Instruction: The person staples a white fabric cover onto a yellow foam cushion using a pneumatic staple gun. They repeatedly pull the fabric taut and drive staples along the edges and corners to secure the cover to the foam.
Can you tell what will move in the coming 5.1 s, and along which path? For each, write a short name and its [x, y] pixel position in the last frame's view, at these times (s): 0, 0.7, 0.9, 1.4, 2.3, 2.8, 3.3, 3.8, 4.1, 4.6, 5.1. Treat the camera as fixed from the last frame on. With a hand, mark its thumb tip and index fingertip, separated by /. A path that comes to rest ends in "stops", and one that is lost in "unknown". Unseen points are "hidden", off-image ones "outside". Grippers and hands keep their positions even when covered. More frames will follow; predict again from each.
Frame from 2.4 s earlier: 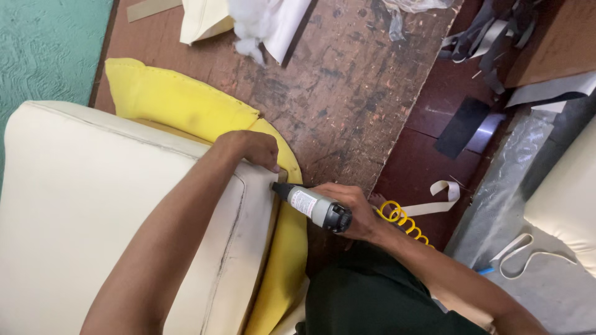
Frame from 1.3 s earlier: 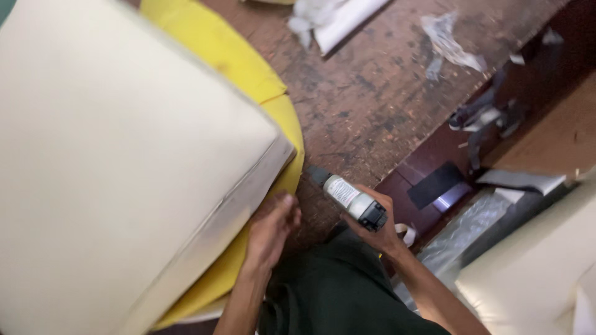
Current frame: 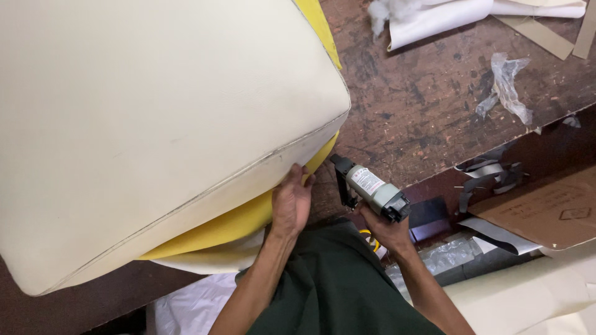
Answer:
grey pneumatic staple gun: [369, 188] [372, 187] [368, 187] [343, 185] [333, 187] [330, 187] [332, 194] [347, 197] [361, 202] [365, 210] [374, 214]
white fabric cushion cover: [158, 121] [149, 120] [158, 125] [169, 127] [162, 111] [164, 111] [165, 104] [167, 110] [167, 105] [169, 113] [168, 105]
left hand: [293, 169]/[292, 163] [311, 168]/[299, 159] [312, 158]/[304, 152] [302, 157]/[293, 147] [297, 156]/[288, 151] [297, 158]/[290, 153] [294, 163]/[287, 155] [303, 159]/[303, 153] [300, 150]/[299, 146] [314, 168]/[316, 170] [302, 153]/[288, 145]
right hand: [362, 206]/[362, 201] [364, 206]/[361, 198] [362, 206]/[361, 200] [336, 195]/[344, 179] [330, 197]/[335, 174] [329, 196]/[332, 170] [331, 205]/[335, 179] [341, 205]/[347, 185] [351, 210]/[358, 192] [354, 217]/[361, 199] [366, 220]/[370, 203]

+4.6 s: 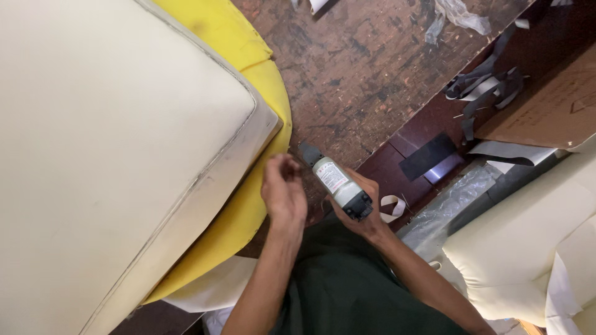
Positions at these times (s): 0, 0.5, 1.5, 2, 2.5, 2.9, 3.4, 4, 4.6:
grey pneumatic staple gun: [336, 181] [347, 182] [332, 184] [339, 178] [337, 181] [335, 172] [316, 180] [286, 176] [282, 177]
white fabric cushion cover: [107, 158] [104, 151] [113, 139] [106, 124] [105, 134] [103, 139] [109, 121] [113, 128] [115, 130]
left hand: [277, 157]/[281, 158] [260, 147]/[246, 143] [259, 157]/[259, 147] [260, 163]/[264, 146] [259, 147]/[250, 144] [258, 145]/[247, 145] [253, 146]/[246, 146] [252, 150]/[246, 146] [256, 156]/[253, 149]
right hand: [328, 192]/[329, 173] [340, 191]/[339, 173] [326, 195]/[327, 173] [333, 192]/[337, 175] [333, 195]/[337, 172] [329, 186]/[331, 164] [319, 192]/[314, 162] [288, 186]/[285, 158] [285, 187]/[283, 156]

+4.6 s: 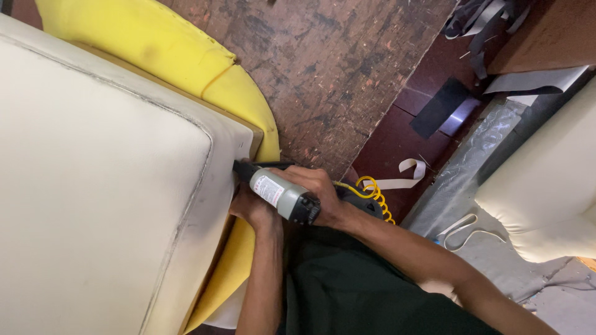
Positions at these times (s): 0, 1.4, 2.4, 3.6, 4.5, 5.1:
grey pneumatic staple gun: [274, 191] [268, 210] [270, 215] [313, 215] [369, 137] [361, 143]
white fabric cushion cover: [98, 186] [89, 199] [99, 190] [96, 206] [11, 308] [11, 308]
left hand: [247, 170]/[242, 164] [240, 188]/[239, 184] [239, 191]/[236, 183] [243, 184]/[240, 180] [268, 151]/[270, 153] [298, 260]/[289, 259]
right hand: [280, 199]/[269, 169] [272, 217]/[262, 188] [276, 224]/[266, 190] [312, 222]/[303, 191] [357, 156]/[353, 148] [361, 165]/[360, 157]

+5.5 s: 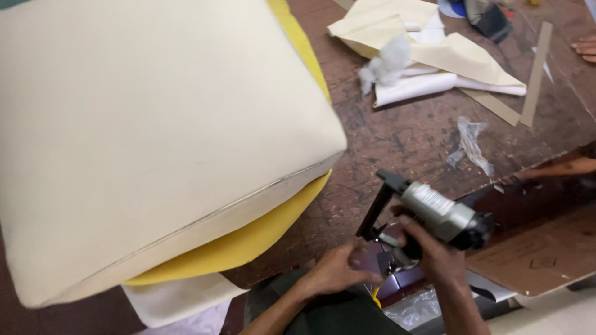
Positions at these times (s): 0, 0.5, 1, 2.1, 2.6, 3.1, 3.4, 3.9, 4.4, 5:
grey pneumatic staple gun: [428, 211] [504, 213] [446, 228] [367, 224] [351, 224] [355, 224] [366, 245] [368, 250] [341, 228] [316, 224]
white fabric cushion cover: [158, 135] [158, 135] [158, 135] [160, 152] [156, 155] [164, 158] [169, 154] [181, 142] [188, 135] [241, 128]
left hand: [374, 279]/[365, 248] [422, 276]/[425, 264] [363, 249]/[360, 240] [257, 223]/[249, 218] [260, 221]/[256, 210] [285, 201]/[279, 191] [276, 206]/[280, 195] [299, 201]/[292, 192] [297, 191]/[284, 185] [280, 198]/[273, 190]
right hand: [405, 223]/[405, 206] [476, 221]/[484, 195] [420, 233]/[421, 220] [354, 240]/[351, 228] [338, 239]/[336, 232] [343, 241]/[340, 229] [352, 259]/[349, 247] [354, 261]/[353, 252] [329, 241]/[333, 233] [316, 232]/[321, 209]

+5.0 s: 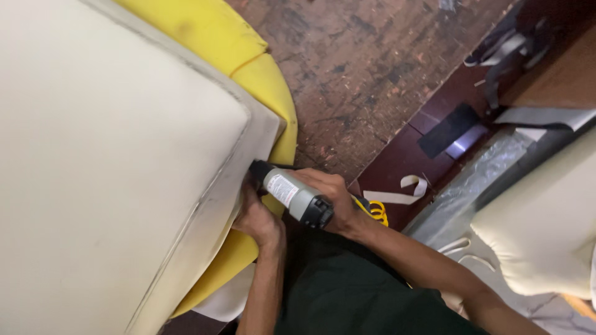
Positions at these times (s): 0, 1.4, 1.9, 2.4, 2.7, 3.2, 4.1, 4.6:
grey pneumatic staple gun: [290, 194] [279, 204] [279, 207] [274, 215] [273, 213] [270, 208] [311, 208] [326, 205]
white fabric cushion cover: [112, 163] [129, 159] [122, 158] [123, 158] [122, 156] [116, 159] [100, 158] [111, 159]
left hand: [247, 179]/[238, 174] [240, 182]/[241, 177] [235, 186]/[239, 180] [249, 201]/[256, 194] [254, 199]/[256, 192] [248, 194]/[250, 185] [234, 180]/[235, 172] [234, 182]/[235, 176]
right hand: [296, 200]/[286, 174] [286, 217]/[279, 177] [288, 218]/[280, 181] [282, 225]/[273, 188] [280, 226]/[271, 188] [276, 221]/[270, 186] [310, 218]/[309, 186] [327, 215]/[323, 186]

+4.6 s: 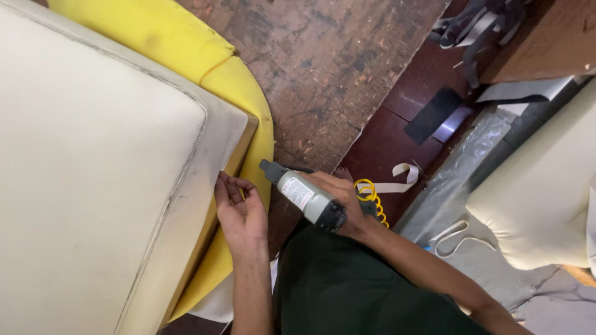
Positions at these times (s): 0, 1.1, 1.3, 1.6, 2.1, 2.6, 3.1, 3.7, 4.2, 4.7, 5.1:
grey pneumatic staple gun: [302, 195] [318, 169] [319, 168] [318, 169] [317, 172] [317, 169] [317, 170] [321, 163] [305, 172] [269, 196] [257, 202]
white fabric cushion cover: [93, 172] [91, 188] [91, 186] [93, 187] [103, 195] [100, 201] [102, 200] [86, 202] [86, 198] [89, 191] [95, 179]
left hand: [216, 183]/[217, 177] [236, 177]/[232, 176] [237, 180]/[233, 179] [230, 183]/[227, 180] [235, 182]/[228, 183] [236, 180]/[227, 175] [232, 178]/[231, 174] [235, 177]/[233, 173] [236, 193]/[227, 184] [222, 187]/[213, 184] [217, 189]/[218, 186]
right hand: [305, 204]/[297, 176] [313, 180]/[307, 159] [313, 179]/[308, 159] [313, 180]/[308, 159] [312, 183]/[307, 162] [310, 180]/[305, 162] [311, 180]/[307, 165] [315, 177]/[312, 162] [304, 183]/[299, 166] [273, 199]/[260, 179] [266, 209]/[254, 180]

